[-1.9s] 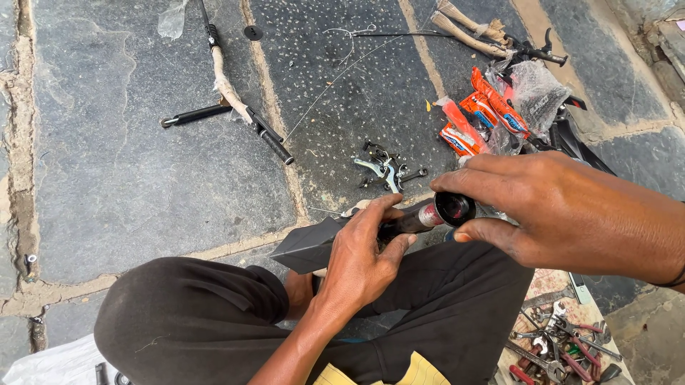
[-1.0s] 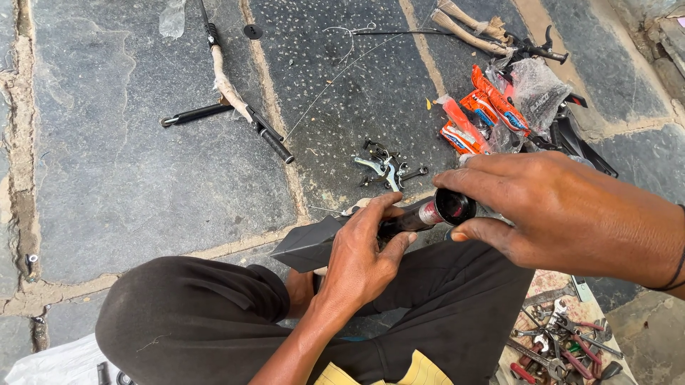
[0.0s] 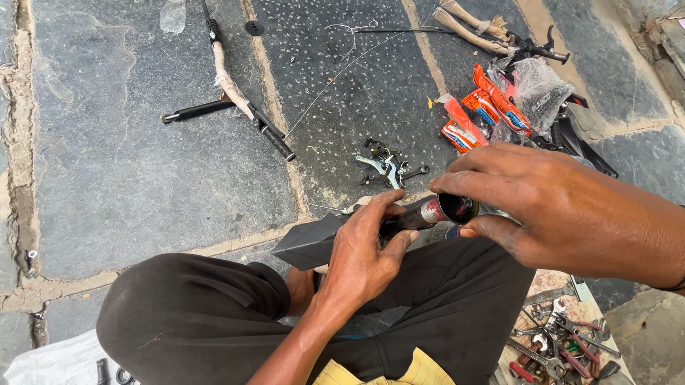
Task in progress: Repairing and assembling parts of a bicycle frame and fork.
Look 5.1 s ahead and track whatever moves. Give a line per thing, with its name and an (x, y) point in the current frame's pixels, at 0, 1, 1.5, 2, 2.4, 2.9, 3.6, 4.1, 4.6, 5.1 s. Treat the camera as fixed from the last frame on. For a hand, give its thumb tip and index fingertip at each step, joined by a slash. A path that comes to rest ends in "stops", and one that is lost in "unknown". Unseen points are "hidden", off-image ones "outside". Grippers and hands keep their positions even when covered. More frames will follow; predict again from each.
bicycle fork with black mudguard: (360, 232) (361, 231) (362, 231) (362, 231) (362, 232) (366, 230) (365, 231) (385, 216) (396, 188) (406, 192)
black threaded headset cup: (458, 204) (460, 202) (459, 201) (459, 198) (461, 203) (463, 204) (452, 196) (446, 135) (416, 69) (426, 80)
left hand: (414, 236)/(399, 191) (414, 235)/(398, 191) (415, 234)/(400, 190) (416, 235)/(403, 191) (416, 233)/(415, 205) (416, 231)/(411, 201) (413, 230)/(407, 201) (419, 194)/(410, 165) (413, 144)/(399, 127) (433, 144)/(413, 143)
right hand: (477, 241)/(443, 191) (473, 244)/(452, 182) (473, 242)/(455, 184) (467, 241)/(469, 188) (475, 245)/(451, 188) (477, 242)/(444, 192) (463, 232)/(473, 173) (496, 156)/(471, 130) (524, 158)/(511, 134) (526, 173)/(523, 157)

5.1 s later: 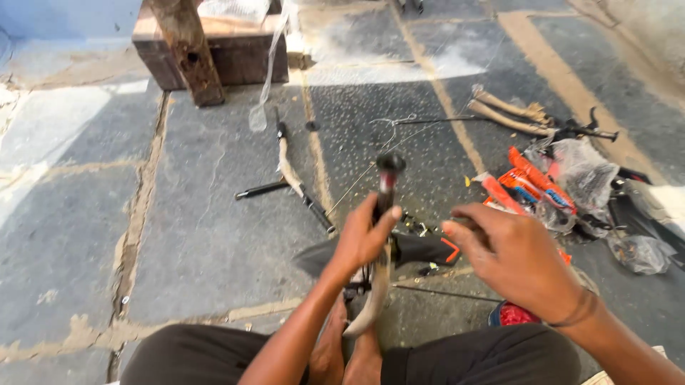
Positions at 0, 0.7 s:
bicycle fork with black mudguard: (378, 250) (369, 271)
black threaded headset cup: (391, 163) (435, 255)
left hand: (397, 211)/(386, 210) (414, 281)/(411, 260)
right hand: (452, 234)/(458, 222) (416, 273)/(455, 264)

